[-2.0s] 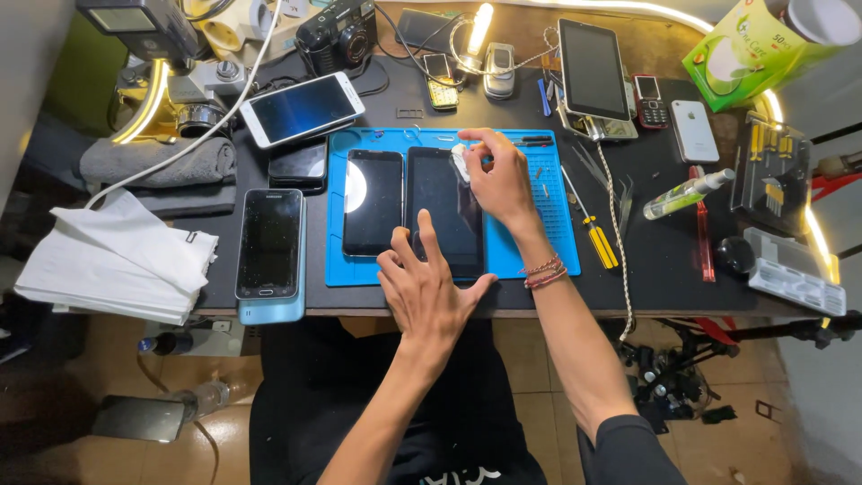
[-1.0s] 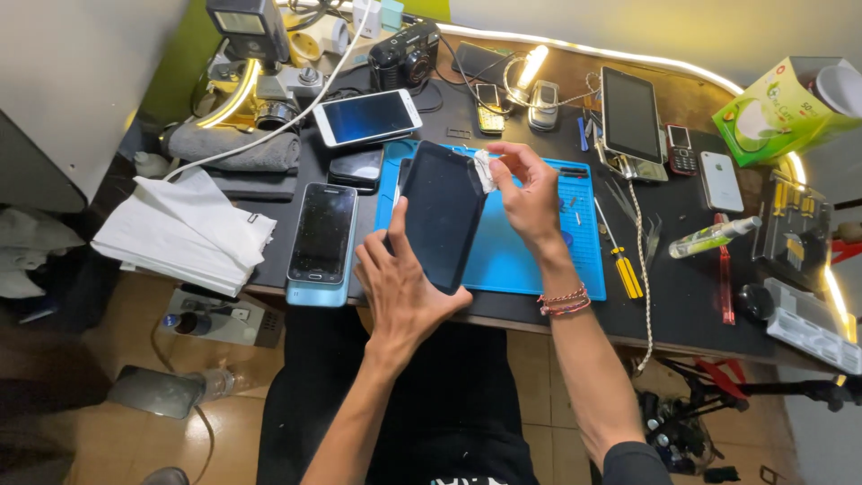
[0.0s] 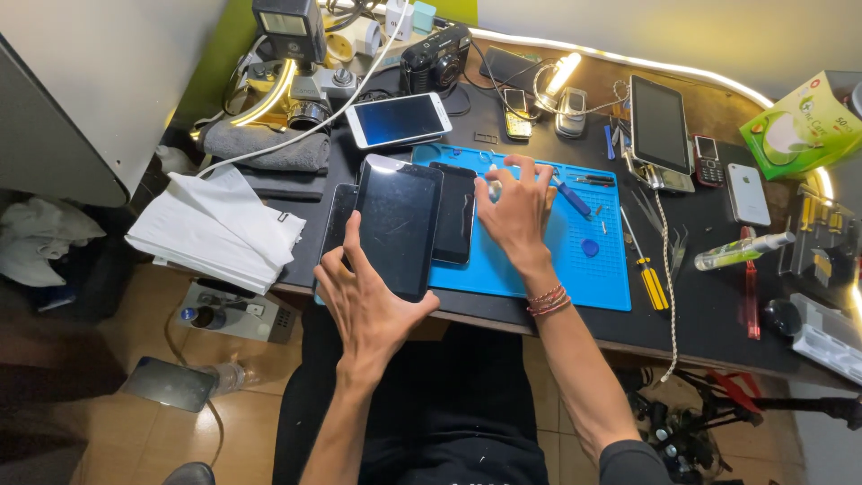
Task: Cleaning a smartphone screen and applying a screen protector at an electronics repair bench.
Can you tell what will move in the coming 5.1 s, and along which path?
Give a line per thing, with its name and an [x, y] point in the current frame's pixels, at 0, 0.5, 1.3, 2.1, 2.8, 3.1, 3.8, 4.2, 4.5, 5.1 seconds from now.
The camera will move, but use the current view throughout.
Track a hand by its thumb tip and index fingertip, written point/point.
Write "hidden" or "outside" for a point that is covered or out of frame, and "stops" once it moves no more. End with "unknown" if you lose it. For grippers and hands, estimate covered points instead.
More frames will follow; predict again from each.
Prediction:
black tablet: [396, 226] [353, 229] [284, 251] [334, 236] [425, 207] [375, 223] [368, 267] [391, 284] [368, 296] [367, 304]
small white tissue wad: [492, 187] [493, 182] [493, 182] [493, 182] [503, 182] [454, 174] [443, 240] [465, 224] [431, 304] [443, 306]
black smartphone: [454, 214] [440, 209] [399, 219] [351, 222] stops
left hand: [425, 299]/[350, 212] [396, 299]/[303, 224] [347, 314]/[221, 254] [384, 301]/[273, 228] [463, 282]/[376, 199] [422, 285]/[324, 221] [416, 333]/[312, 271] [439, 352]/[335, 282] [420, 358]/[307, 300] [422, 366]/[311, 307]
right hand: [481, 181]/[486, 182] [402, 230]/[452, 157] [378, 253]/[413, 161] [399, 215]/[396, 155] [506, 194]/[506, 192] [462, 180]/[458, 176] [456, 245]/[437, 245] [470, 227]/[460, 219] [442, 286]/[438, 288] [440, 291]/[426, 294]

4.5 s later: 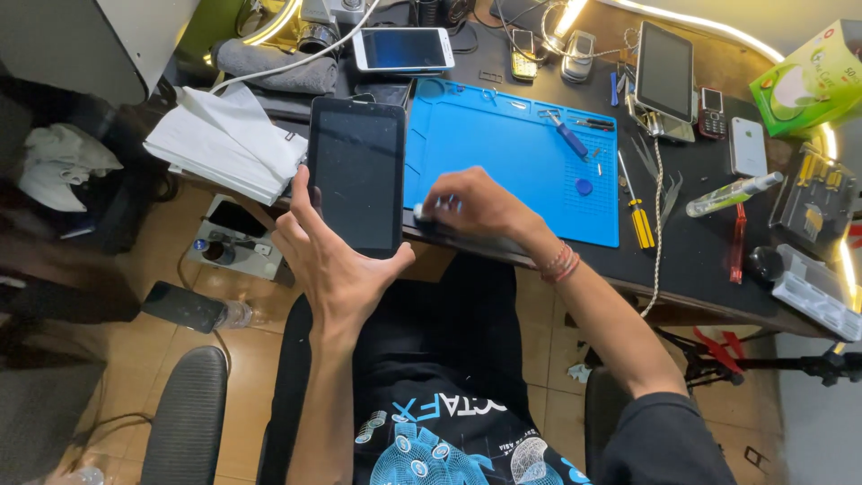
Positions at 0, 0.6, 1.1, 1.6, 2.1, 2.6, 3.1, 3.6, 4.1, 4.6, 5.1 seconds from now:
black tablet: [357, 176] [356, 183] [369, 180] [435, 187] [454, 183] [465, 189] [470, 186] [453, 181] [430, 169] [425, 168] [448, 171]
small white tissue wad: [420, 212] [431, 213] [441, 215] [491, 186] [539, 137] [567, 139] [565, 157] [543, 147] [500, 173] [508, 171] [522, 177]
left hand: [404, 244]/[301, 170] [405, 251]/[304, 177] [416, 249]/[318, 172] [463, 259]/[390, 171] [478, 256]/[412, 168] [489, 260]/[424, 172] [490, 259]/[428, 168] [478, 254]/[410, 164] [462, 240]/[385, 154] [459, 241]/[378, 154] [474, 244]/[402, 155]
right hand: [432, 198]/[428, 200] [430, 205]/[417, 207] [450, 220]/[442, 222] [499, 190]/[491, 188] [547, 142]/[537, 138] [575, 140]/[569, 140] [574, 165]/[571, 159] [546, 155]/[548, 151] [509, 181]/[509, 177] [516, 178]/[512, 173] [524, 186]/[528, 182]

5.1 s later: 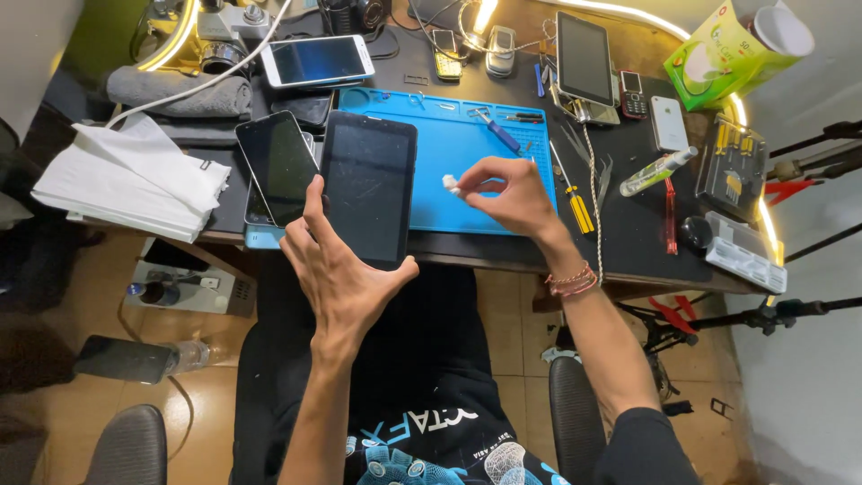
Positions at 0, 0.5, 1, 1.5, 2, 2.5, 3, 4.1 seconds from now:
black tablet: [368, 189] [343, 192] [320, 199] [395, 196] [419, 195] [422, 178] [411, 159] [384, 139]
small white tissue wad: [450, 183] [420, 189] [412, 220] [454, 172] [493, 203] [543, 206] [475, 150] hidden
left hand: [408, 259]/[315, 179] [390, 259]/[288, 182] [369, 264]/[258, 195] [430, 265]/[348, 185] [444, 265]/[378, 175] [446, 243]/[388, 156] [446, 219]/[377, 141] [405, 199]/[345, 91]
right hand: [453, 192]/[457, 188] [428, 198]/[427, 191] [425, 229]/[422, 226] [470, 176]/[455, 174] [508, 209]/[493, 199] [555, 212]/[543, 208] [490, 168]/[473, 149] [398, 76]/[387, 69]

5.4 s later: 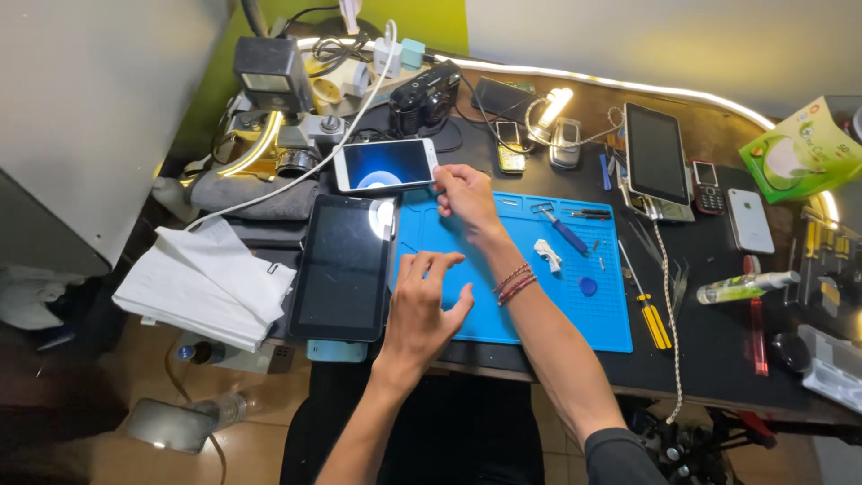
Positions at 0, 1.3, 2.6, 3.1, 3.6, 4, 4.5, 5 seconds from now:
small white tissue wad: [548, 256] [562, 253] [504, 276] [477, 304] [478, 260] [499, 228] [475, 250] [458, 297]
white smartphone with dark screen: [387, 164] [501, 263] [494, 262] [493, 259] stops
left hand: [465, 286]/[463, 259] [494, 299]/[472, 249] [484, 312]/[461, 258] stops
right hand: [434, 169]/[434, 173] [556, 256]/[554, 243] [508, 276]/[503, 275] [486, 307]/[480, 305] [485, 262]/[484, 265] [507, 228]/[506, 225] [484, 250]/[481, 247] [469, 300]/[467, 299]

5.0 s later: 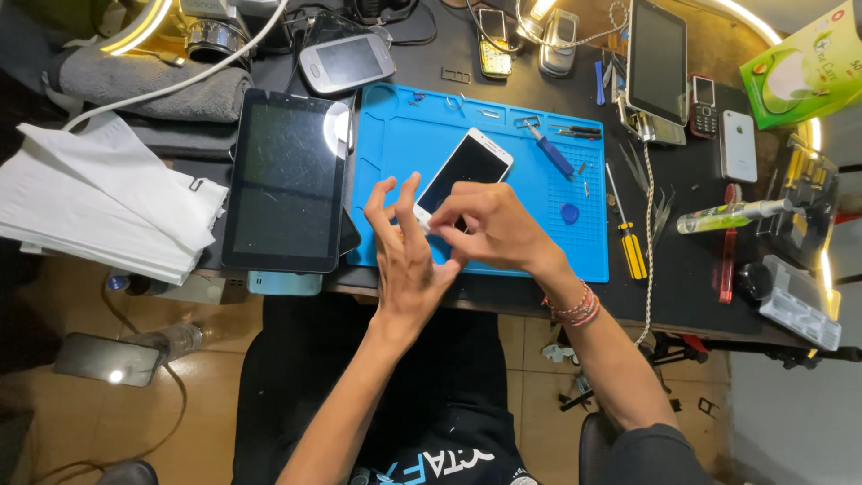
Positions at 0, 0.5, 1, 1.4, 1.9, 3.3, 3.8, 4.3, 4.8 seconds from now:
small white tissue wad: [427, 226] [424, 220] [438, 205] [433, 220] [438, 204] [458, 247] [471, 202] [474, 156] [520, 178]
left hand: [455, 246]/[416, 176] [456, 250]/[412, 173] [454, 252]/[409, 173] [456, 249]/[411, 174] [455, 254]/[413, 175] [454, 251]/[424, 185] [448, 256]/[432, 189] stops
right hand: [439, 230]/[437, 229] [439, 225]/[440, 227] [450, 206]/[452, 206] [447, 222]/[447, 222] [450, 207]/[441, 204] [471, 235]/[464, 241] [481, 204]/[475, 204] [483, 157]/[481, 158] [528, 170]/[522, 179]

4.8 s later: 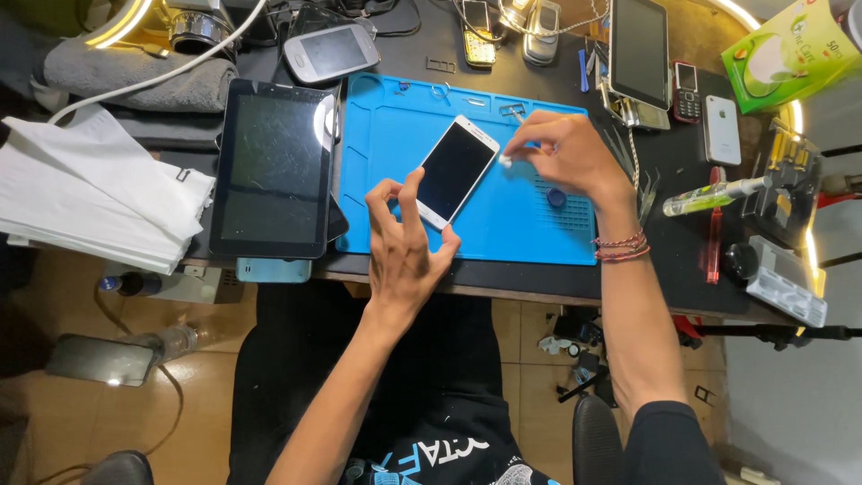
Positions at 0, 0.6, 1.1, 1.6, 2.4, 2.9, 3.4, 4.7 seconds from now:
small white tissue wad: [505, 160] [474, 194] [488, 176] [471, 205] [463, 232] [482, 254] [484, 210] [433, 239]
white smartphone with dark screen: [451, 171] [453, 171] [452, 168] [438, 165] [435, 164] [434, 162] [431, 162] [421, 176]
left hand: [440, 230]/[419, 170] [442, 230]/[422, 173] [437, 221]/[414, 171] [393, 224]/[405, 185] [392, 229]/[414, 193] [395, 235]/[421, 201] [396, 235]/[421, 204] [376, 254]/[399, 217]
right hand: [513, 153]/[508, 161] [481, 193]/[477, 194] [496, 180]/[495, 175] [481, 209]/[476, 204] [471, 235]/[465, 232] [490, 254]/[483, 249] [487, 217]/[482, 203] [445, 252]/[438, 245]

